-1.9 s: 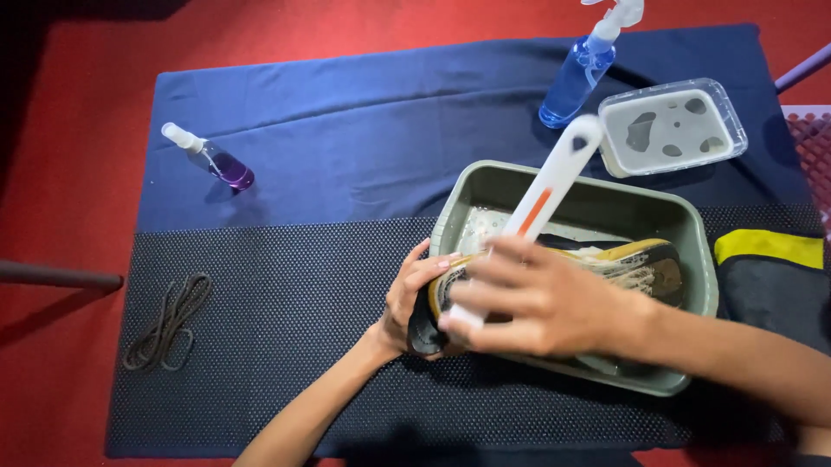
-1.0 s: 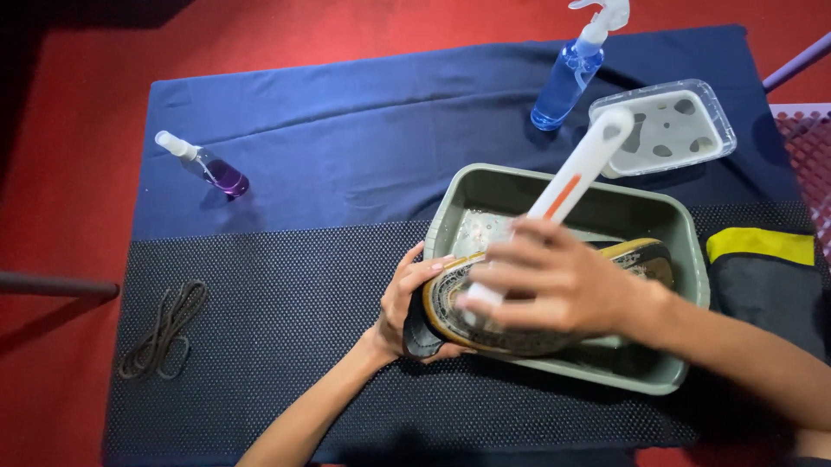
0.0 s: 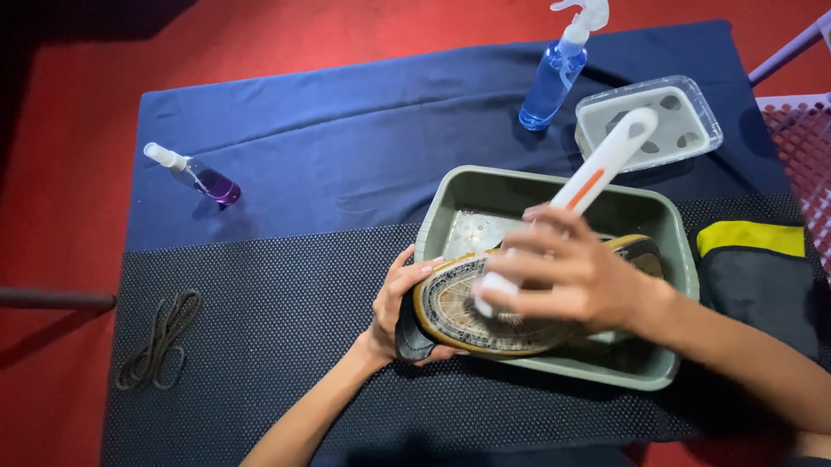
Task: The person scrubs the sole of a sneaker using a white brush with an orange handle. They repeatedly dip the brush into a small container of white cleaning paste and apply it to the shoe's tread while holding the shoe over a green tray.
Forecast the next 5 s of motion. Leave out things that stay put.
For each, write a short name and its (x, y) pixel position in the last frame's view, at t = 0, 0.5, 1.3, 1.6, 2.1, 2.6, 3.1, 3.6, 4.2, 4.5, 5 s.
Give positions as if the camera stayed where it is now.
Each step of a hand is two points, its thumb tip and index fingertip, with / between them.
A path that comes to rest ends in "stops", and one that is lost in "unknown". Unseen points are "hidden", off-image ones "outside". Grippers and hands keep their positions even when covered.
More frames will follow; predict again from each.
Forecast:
white brush with orange-striped handle: (569, 209) (589, 197) (606, 188) (607, 201) (618, 186) (627, 195) (630, 208) (638, 225) (657, 211) (666, 211) (694, 238)
right hand: (495, 289)/(488, 288) (513, 266)/(504, 268) (539, 277)/(522, 265) (531, 285)/(519, 280) (551, 257)/(535, 249) (569, 268)/(544, 257) (567, 282)/(542, 276) (594, 297)/(550, 294) (632, 272)/(575, 263) (632, 268)/(585, 260) (634, 311)/(595, 293)

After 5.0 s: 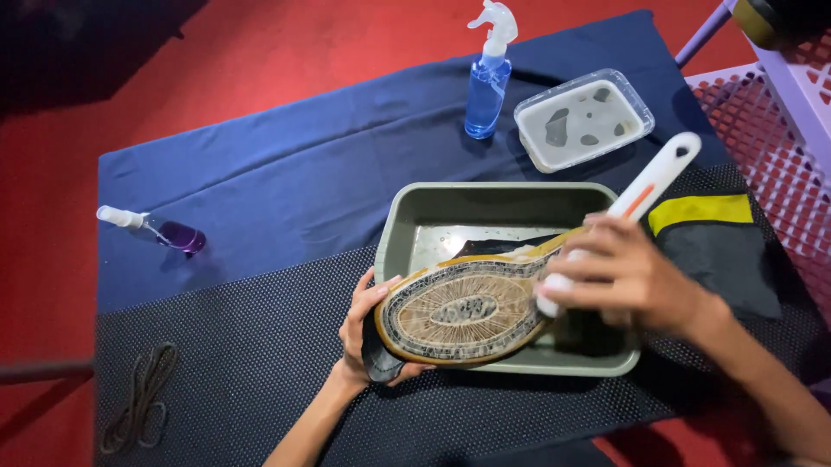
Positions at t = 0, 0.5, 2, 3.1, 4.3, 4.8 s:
white brush with orange-striped handle: (619, 223) (617, 259) (564, 239) (508, 238) (415, 246) (402, 247)
right hand: (576, 301)/(542, 288) (546, 339)/(536, 336) (500, 310)/(485, 314) (450, 329)/(433, 329) (384, 354)/(366, 351) (374, 358)/(356, 357)

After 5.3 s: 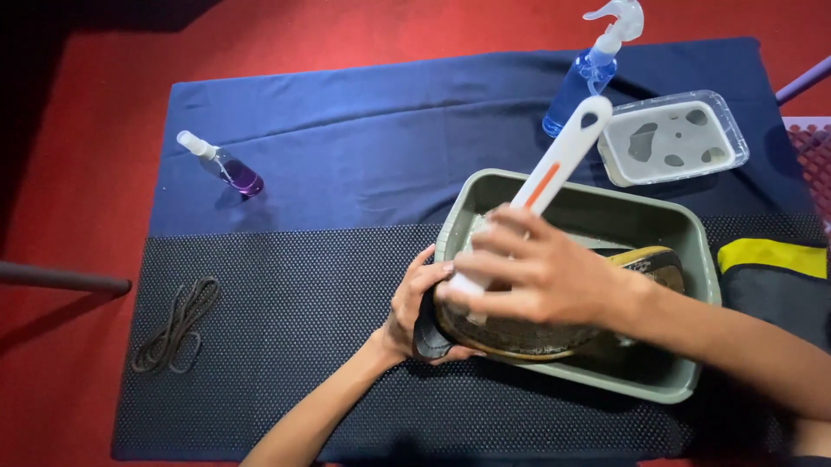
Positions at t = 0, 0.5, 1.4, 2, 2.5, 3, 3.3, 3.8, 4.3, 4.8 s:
white brush with orange-striped handle: (532, 198) (556, 193) (593, 214) (625, 194) (639, 204) (643, 220) (661, 206) (668, 225) (677, 233) (690, 240)
right hand: (469, 293)/(448, 291) (487, 278)/(466, 283) (530, 276)/(503, 274) (572, 255)/(545, 252) (581, 268)/(547, 266) (589, 284)/(552, 286) (604, 266)/(567, 257) (622, 301)/(570, 278) (634, 306)/(581, 288) (643, 299)/(594, 285)

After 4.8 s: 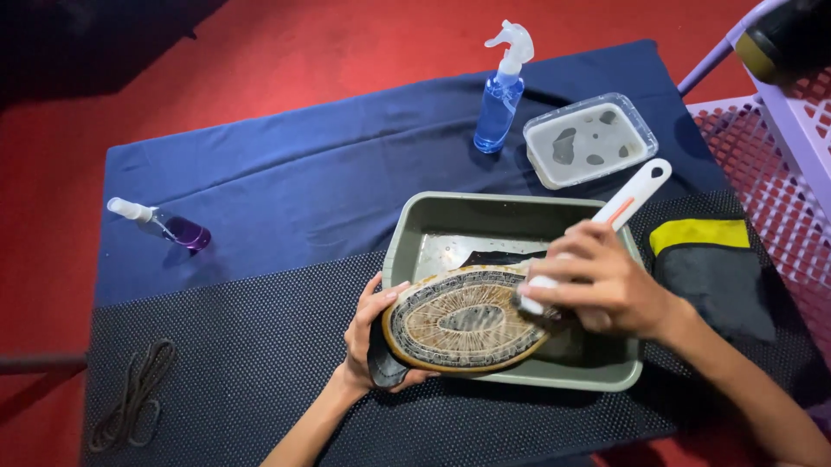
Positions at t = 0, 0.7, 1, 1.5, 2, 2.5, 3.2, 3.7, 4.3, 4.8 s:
white brush with orange-striped handle: (596, 236) (644, 235) (645, 264) (633, 278) (606, 283) (580, 291) (535, 308) (687, 134) (633, 151) (630, 148)
right hand: (565, 297)/(524, 290) (595, 297)/(561, 285) (597, 339)/(555, 314) (585, 337)/(548, 323) (553, 344)/(520, 328) (510, 349)/(496, 350) (471, 386)/(445, 387) (608, 159)/(586, 140) (637, 161)/(595, 144) (631, 161)/(597, 149)

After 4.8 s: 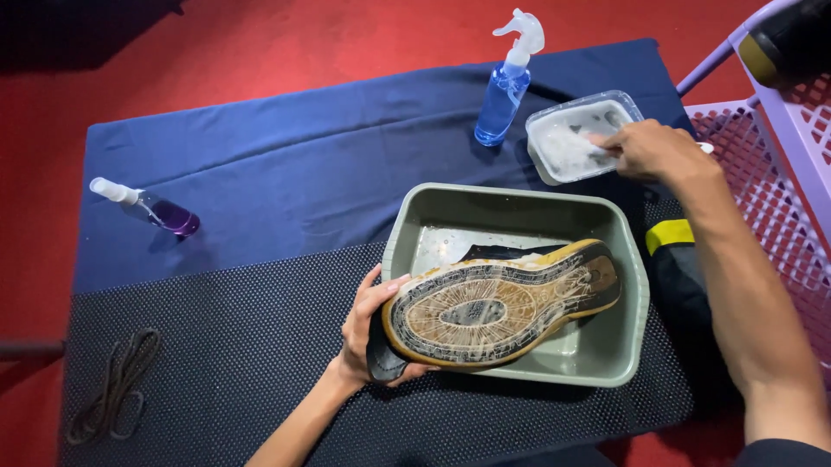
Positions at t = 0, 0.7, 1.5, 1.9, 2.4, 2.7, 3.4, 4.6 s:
white brush with orange-striped handle: (631, 147) (641, 145) (632, 143) (634, 151) (642, 168) stops
right hand: (632, 160)/(598, 146) (625, 160)/(596, 142) (619, 160)/(589, 142) (626, 163)/(589, 146) (648, 177)/(590, 161) (637, 177)/(597, 160) (635, 173)/(599, 161) (630, 173)/(587, 155)

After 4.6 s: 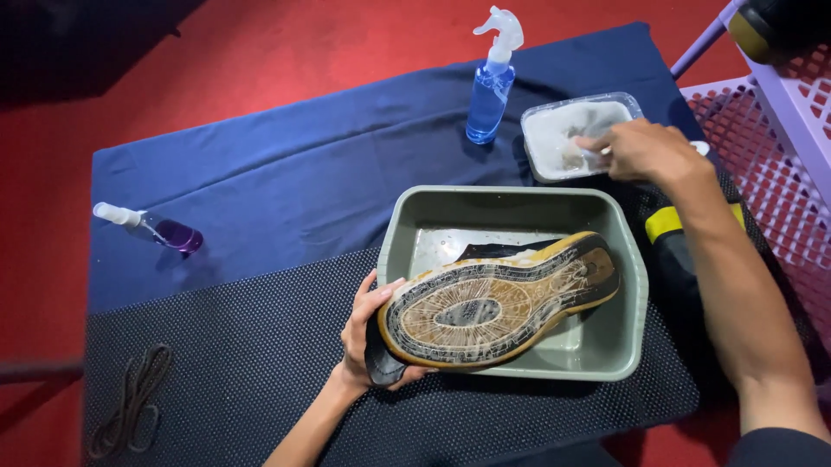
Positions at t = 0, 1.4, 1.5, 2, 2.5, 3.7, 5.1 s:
white brush with orange-striped handle: (634, 150) (659, 132) (668, 123) (673, 104) (671, 91) (659, 125) (652, 228)
right hand: (623, 161)/(579, 147) (630, 146)/(623, 111) (638, 134)/(639, 107) (635, 108)/(637, 59) (657, 92)/(655, 49) (643, 105)/(636, 67) (603, 268)/(567, 263)

